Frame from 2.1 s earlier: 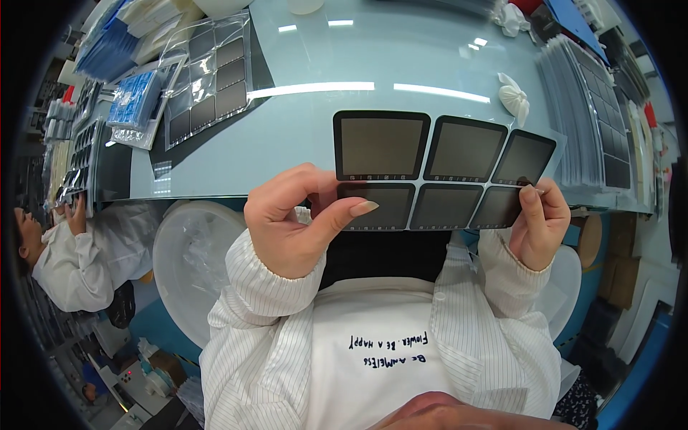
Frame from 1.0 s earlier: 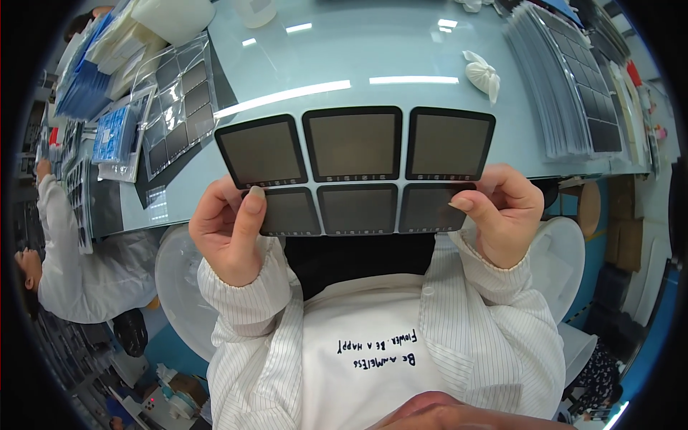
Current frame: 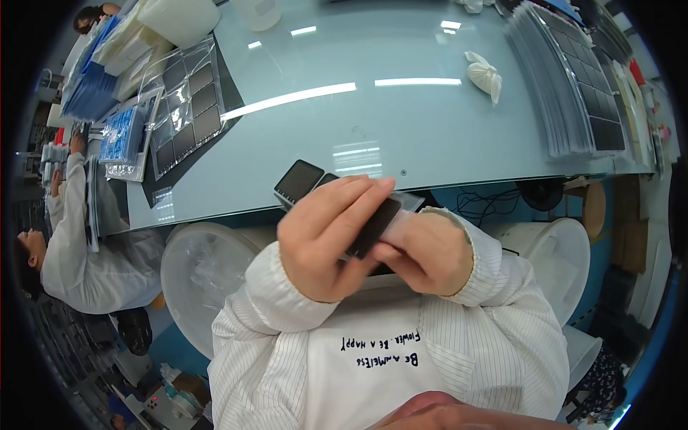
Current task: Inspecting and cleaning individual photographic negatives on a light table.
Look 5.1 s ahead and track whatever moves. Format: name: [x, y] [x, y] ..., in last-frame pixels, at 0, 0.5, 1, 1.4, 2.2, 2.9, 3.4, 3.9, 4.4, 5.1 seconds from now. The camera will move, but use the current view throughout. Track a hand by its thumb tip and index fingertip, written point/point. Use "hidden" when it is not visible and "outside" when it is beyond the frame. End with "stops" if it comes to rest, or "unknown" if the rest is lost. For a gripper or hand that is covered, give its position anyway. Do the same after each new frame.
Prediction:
large clear sheet filled with dark panels: [323, 196] [343, 222] [384, 157] [418, 163] [365, 168] [328, 167] [352, 139] [375, 141] [438, 149] [463, 136]
dark rectangular panel: [372, 227] [324, 206] [289, 190] [280, 220] [225, 223] [199, 222] [208, 225] [222, 230] [270, 246] [280, 244]
left hand: [401, 252]/[379, 178] [253, 276]/[272, 179] [274, 159]/[299, 154] [318, 203]/[318, 182] [258, 204]/[256, 182] [216, 205]/[215, 175] [229, 213]/[218, 165] [249, 215]/[237, 168] [301, 236]/[301, 186] [313, 233]/[317, 186]
right hand: [379, 247]/[376, 232] [386, 248]/[373, 231] [496, 141]/[494, 108] [524, 125]/[523, 94] [504, 114]/[483, 106] [479, 101]/[449, 87] [518, 40]/[495, 36] [556, 66]/[524, 32] [577, 87]/[556, 63] [608, 64]/[590, 33]

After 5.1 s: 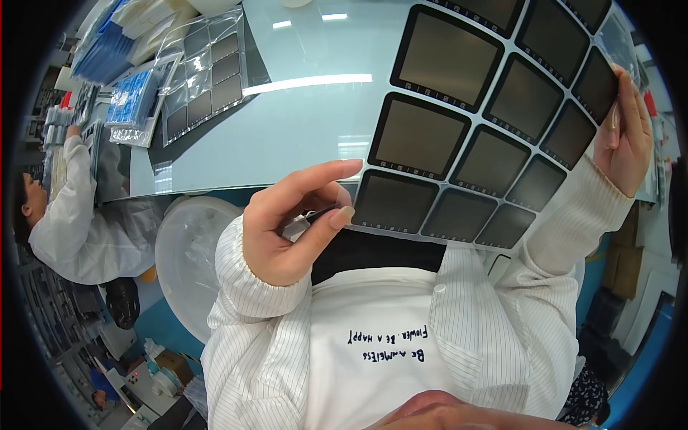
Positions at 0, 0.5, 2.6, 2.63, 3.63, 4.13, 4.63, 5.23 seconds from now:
large clear sheet filled with dark panels: [500, 134] [469, 121] [495, 73] [490, 76] [401, 115] [391, 117] [400, 124] [418, 131]
dark rectangular panel: [301, 224] [265, 221] [279, 214] [277, 216] [265, 221] [258, 222] [265, 229] [273, 232]
left hand: [336, 215]/[348, 166] [301, 205]/[304, 156] [325, 201]/[317, 132] [323, 204]/[319, 136] [293, 220]/[298, 168] [284, 222]/[291, 169] [291, 229]/[295, 175] [302, 238]/[308, 181]
right hand: [629, 90]/[616, 60] [626, 71]/[609, 41] unknown

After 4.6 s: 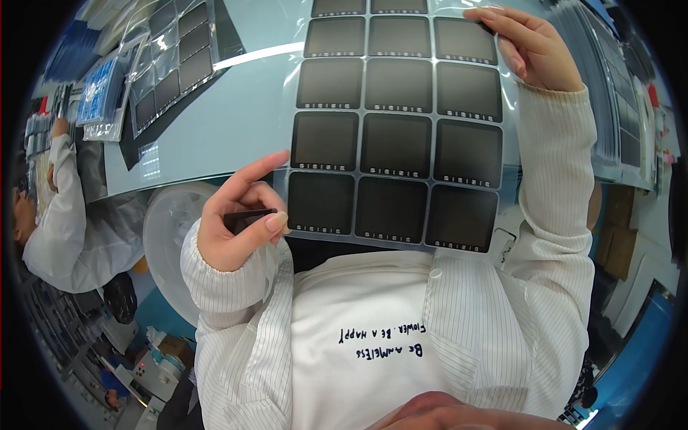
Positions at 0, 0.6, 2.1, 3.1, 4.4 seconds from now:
large clear sheet filled with dark panels: [398, 91] [415, 99] [397, 102] [378, 80] [373, 76]
dark rectangular panel: [246, 220] [256, 223] [257, 219] [255, 200] hidden
left hand: [275, 218]/[277, 154] [288, 228]/[292, 161] [286, 224]/[288, 159] [283, 192]/[280, 145] [138, 135]/[119, 136]
right hand: [492, 15]/[471, 14] [513, 24]/[489, 21] [496, 27]/[476, 21] [442, 11]/outside [521, 48]/[520, 34]

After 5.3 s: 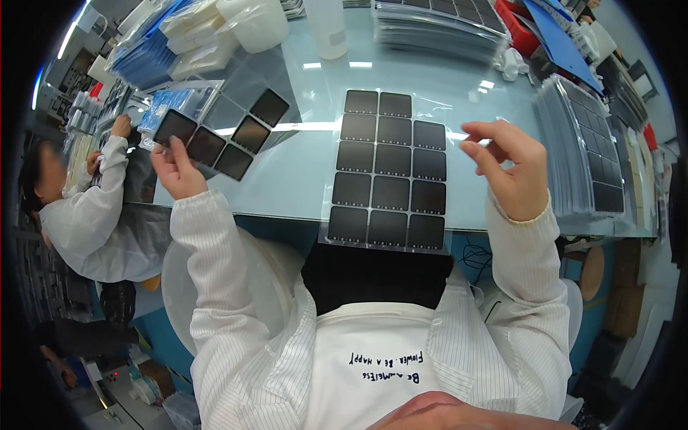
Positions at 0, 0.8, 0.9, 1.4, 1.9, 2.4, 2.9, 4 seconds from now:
clear sheet with a few dark panels: [237, 99] [266, 176] [274, 183] [271, 178] [286, 170] [226, 112] [240, 103] [243, 98]
dark rectangular panel: [269, 107] [307, 227] [310, 240] [312, 261] [333, 253] [445, 210] [459, 122] [422, 112]
left hand: [177, 137]/[174, 140] [217, 143]/[246, 118] [232, 146]/[253, 125] [242, 159]/[269, 118] [208, 151]/[227, 116] [161, 117]/[161, 115] [187, 122]/[165, 129] [342, 31]/[293, 14]
right hand: [471, 149]/[470, 133] [334, 258]/[310, 173] [325, 265]/[301, 195] [331, 277]/[311, 213] [361, 281]/[331, 208] [432, 254]/[417, 178] [455, 138]/[459, 102] [432, 123]/[432, 110]

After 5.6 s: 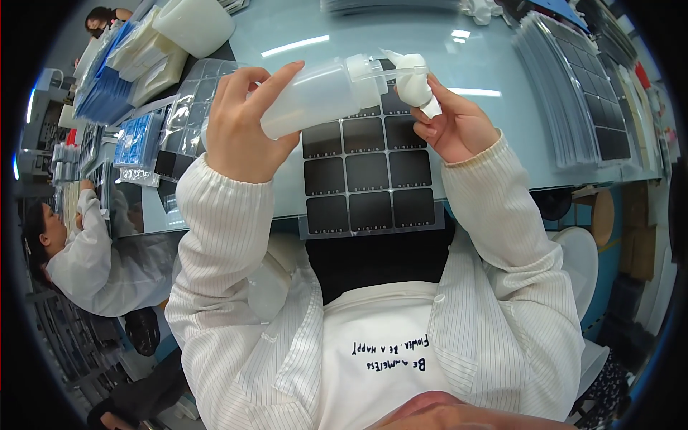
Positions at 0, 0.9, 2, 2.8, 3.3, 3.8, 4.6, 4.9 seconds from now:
large clear sheet filled with dark panels: [363, 137] [363, 137] [363, 137] [357, 142] [372, 114] [372, 107] [377, 115] [377, 115]
translucent squeeze bottle: [306, 97] [293, 88] [277, 30] [273, 36] [273, 36] hidden hidden hidden
white wadded cloth: [413, 82] [409, 83] [429, 72] [301, 102] [372, 73] [415, 88] [448, 147] [448, 146]
left hand: [289, 117]/[303, 67] [270, 98]/[296, 53] [273, 6]/outside [327, 236]/[333, 189] [347, 221]/[343, 155] [305, 173]/[315, 130] stops
right hand: [436, 77]/[413, 70] [431, 79]/[409, 73] [434, 70]/[431, 68] [305, 102]/[307, 82] [381, 88]/[381, 69] [416, 104]/[421, 87] [444, 169]/[445, 144] [442, 174]/[444, 150]

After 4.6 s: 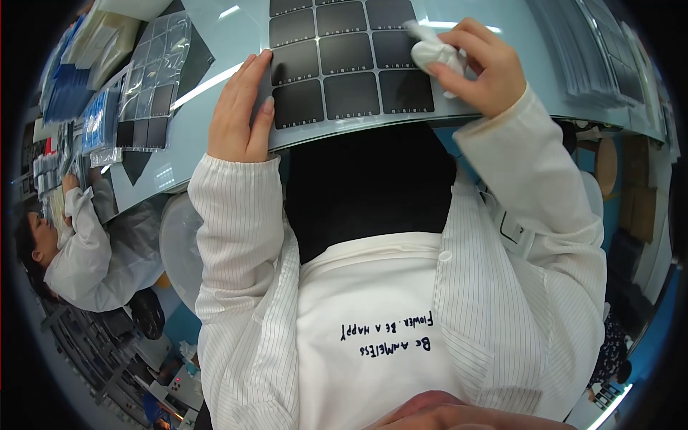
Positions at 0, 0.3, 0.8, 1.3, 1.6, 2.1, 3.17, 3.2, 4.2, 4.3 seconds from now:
large clear sheet filled with dark panels: [341, 24] [340, 24] [340, 25] [338, 37] [337, 43] [337, 62] [279, 28] [280, 28] [282, 26] [286, 24]
white wadded cloth: [435, 55] [436, 54] [434, 44] [424, 58] [417, 67] [443, 67] outside outside [335, 26] outside
right hand: [433, 83]/[432, 53] [432, 90]/[431, 61] [426, 72]/[431, 51] [450, 47]/[462, 27] [437, 56]/[455, 41] [420, 78]/[440, 63] [341, 13]/outside [343, 8]/outside [349, 46]/[346, 19] outside

